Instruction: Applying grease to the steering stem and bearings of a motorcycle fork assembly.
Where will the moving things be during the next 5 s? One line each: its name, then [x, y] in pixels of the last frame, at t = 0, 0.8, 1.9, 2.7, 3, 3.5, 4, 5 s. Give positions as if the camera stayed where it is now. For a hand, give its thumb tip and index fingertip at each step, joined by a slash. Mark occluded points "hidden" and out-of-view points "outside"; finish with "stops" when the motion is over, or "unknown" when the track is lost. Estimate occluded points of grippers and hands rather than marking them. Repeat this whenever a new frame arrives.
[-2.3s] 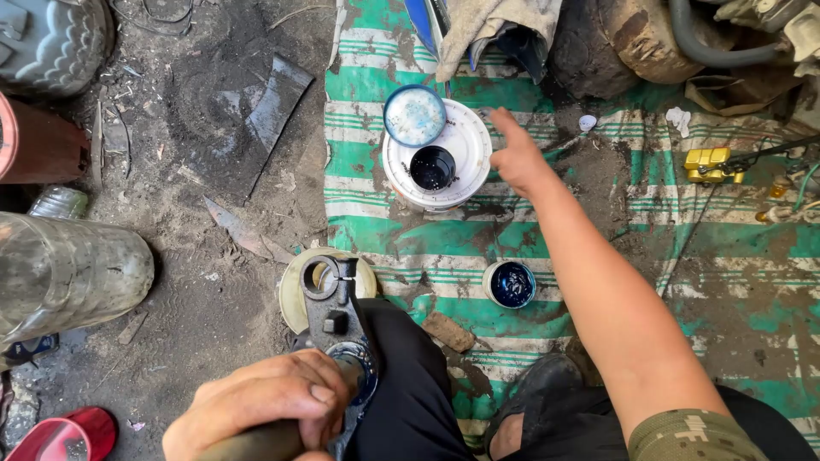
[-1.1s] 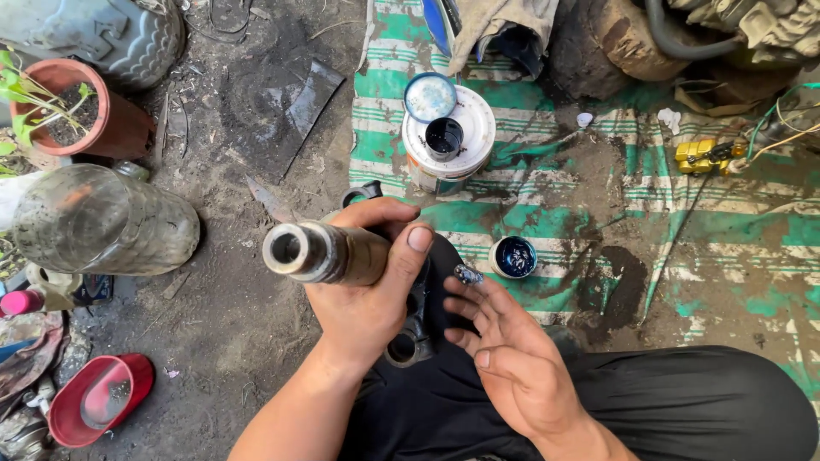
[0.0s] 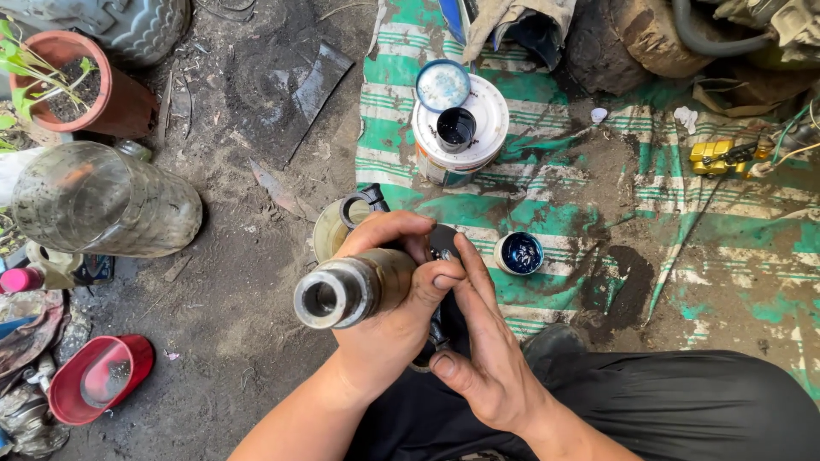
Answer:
metal steering stem with black fork clamp: [379, 280] [370, 278] [366, 277] stops
left hand: [458, 274]/[426, 228] [448, 271]/[421, 225] [448, 268]/[416, 224] [440, 271]/[410, 229] stops
right hand: [436, 361]/[435, 261] [402, 353]/[432, 257] [425, 350]/[439, 247] [434, 332]/[428, 237] [439, 337]/[419, 242] [445, 358]/[438, 262] [444, 369]/[430, 277] [424, 337]/[425, 247]

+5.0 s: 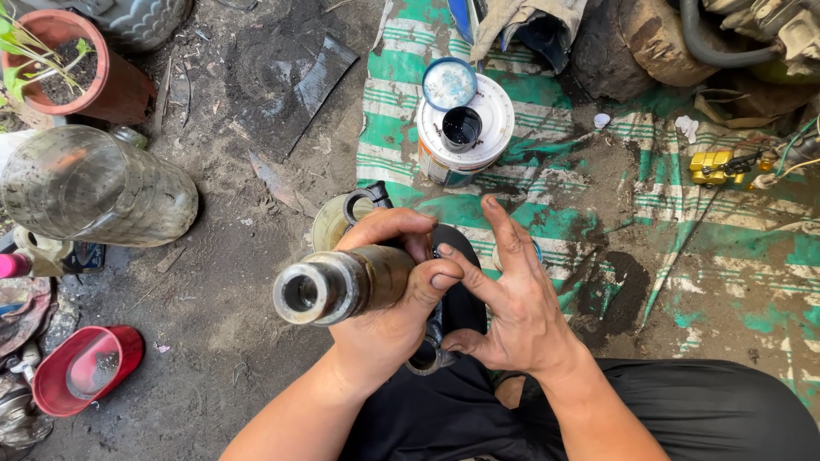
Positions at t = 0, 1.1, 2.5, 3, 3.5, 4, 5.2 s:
metal steering stem with black fork clamp: [375, 277] [362, 279] [375, 287] [384, 266] [355, 266] [424, 295] [421, 277]
left hand: [458, 271]/[429, 227] [449, 270]/[423, 225] [324, 306]/[327, 320] [323, 296]/[326, 283] [425, 258]/[401, 218] [483, 289]/[450, 261] [468, 292]/[438, 241]
right hand: [432, 338]/[436, 248] [540, 199]/[546, 158] [491, 138]/[482, 102] [530, 114]/[511, 99] [605, 118]/[560, 128] [593, 298]/[516, 275] [518, 388]/[466, 282]

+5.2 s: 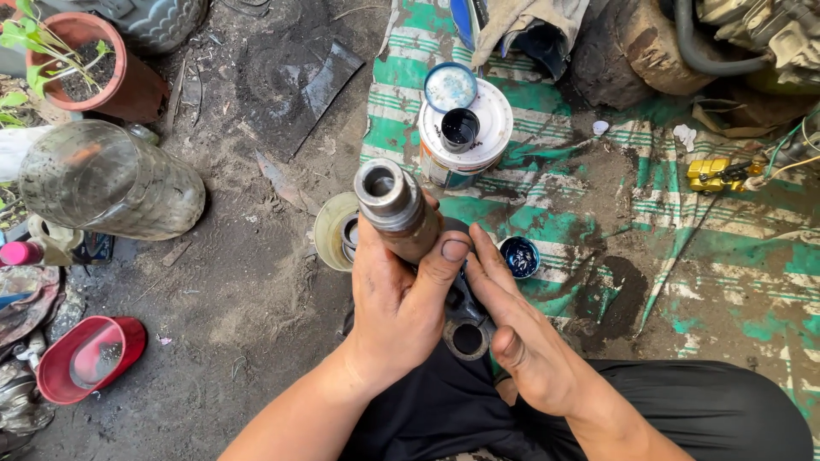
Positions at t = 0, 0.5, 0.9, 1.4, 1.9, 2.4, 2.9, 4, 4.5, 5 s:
metal steering stem with black fork clamp: [413, 232] [419, 239] [403, 233] [401, 237] [402, 238] [405, 236] [400, 236] [403, 237] [400, 238] [424, 244]
left hand: [457, 245]/[429, 199] [466, 251]/[428, 190] [451, 246]/[428, 202] [452, 250]/[428, 207] [456, 251]/[426, 208] [455, 249]/[429, 206] [452, 247]/[428, 205] [457, 250]/[429, 208] [456, 257]/[436, 205] [487, 265]/[463, 194]
right hand: [502, 332]/[457, 251] [429, 378]/[450, 242] [453, 371]/[467, 242] [523, 320]/[469, 257] [500, 339]/[461, 267] [531, 311]/[466, 257] [510, 328]/[467, 256] [473, 347]/[462, 252] [566, 265]/[552, 223] [562, 286]/[538, 276]

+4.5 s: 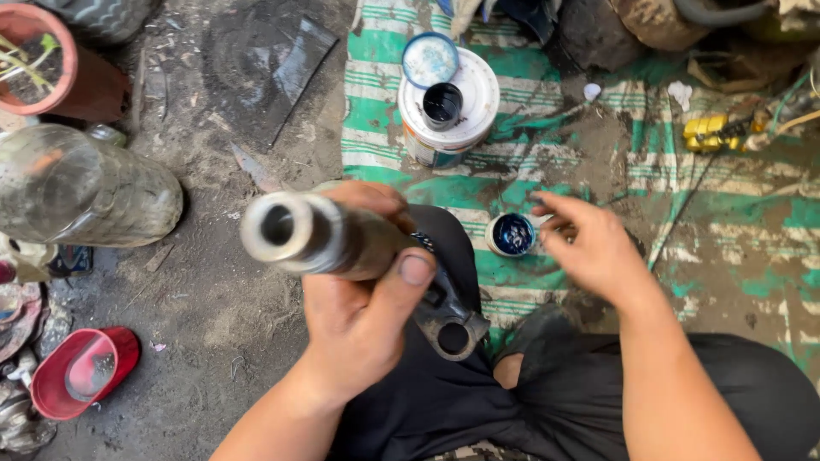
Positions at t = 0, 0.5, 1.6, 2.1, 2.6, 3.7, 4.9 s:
metal steering stem with black fork clamp: [359, 246] [386, 252] [365, 239] [365, 235] [366, 231] [345, 227] [402, 317]
left hand: [424, 262]/[396, 205] [459, 267]/[427, 188] [439, 257]/[419, 201] unknown
right hand: [553, 242]/[536, 199] [553, 257]/[528, 249] [545, 261]/[538, 260] [533, 223]/[516, 210] [505, 178]/[484, 146] [500, 145]/[493, 114] [512, 334]/[483, 258]

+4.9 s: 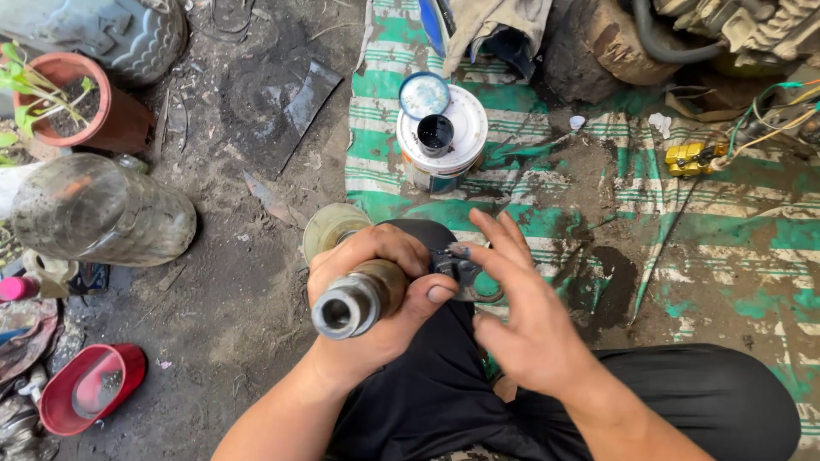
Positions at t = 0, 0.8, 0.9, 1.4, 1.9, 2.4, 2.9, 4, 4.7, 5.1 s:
metal steering stem with black fork clamp: [377, 287] [386, 287] [384, 286] [380, 284] [378, 286] [377, 286] [368, 292] [410, 239] [395, 241] [389, 234]
left hand: [456, 288]/[421, 281] [462, 297]/[420, 289] [459, 295]/[420, 287] [453, 293]/[416, 283] [452, 295]/[414, 281] [453, 293]/[413, 283] [450, 297]/[406, 283] [407, 301]/[382, 270] [407, 289]/[377, 268] [406, 282]/[375, 267]
right hand: [487, 323]/[460, 252] [456, 329]/[424, 252] [458, 331]/[422, 259] [452, 334]/[435, 305] [456, 315]/[431, 246] [456, 309]/[428, 257] [528, 200]/[507, 158] [546, 288]/[526, 282] [530, 235]/[514, 219] [495, 196]/[478, 166]

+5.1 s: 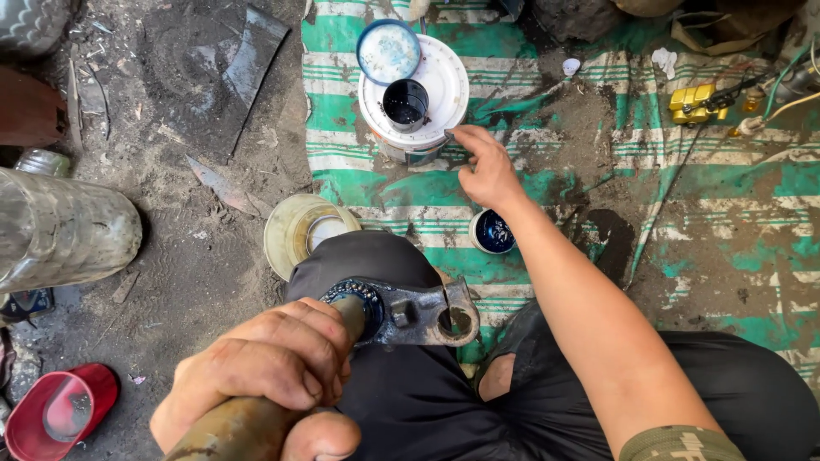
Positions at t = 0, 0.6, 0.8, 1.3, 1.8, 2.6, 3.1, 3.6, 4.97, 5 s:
metal steering stem with black fork clamp: [320, 339] [317, 327] [314, 329] [292, 356] [287, 411] outside outside stops
left hand: [349, 425]/[302, 399] [345, 414]/[297, 396] [346, 415]/[299, 400] [338, 422]/[290, 401] [405, 431]/[341, 367] outside/[371, 408] outside/[362, 413] outside/[359, 417] outside/[361, 419] outside/[361, 420]
right hand: [472, 169]/[451, 134] [461, 156]/[436, 117] [460, 156]/[435, 117] [470, 147]/[457, 106] [609, 171]/[567, 129] [423, 396]/[412, 314] [399, 389]/[404, 304] [401, 390]/[397, 304] [417, 397]/[404, 327] [419, 397]/[405, 328]

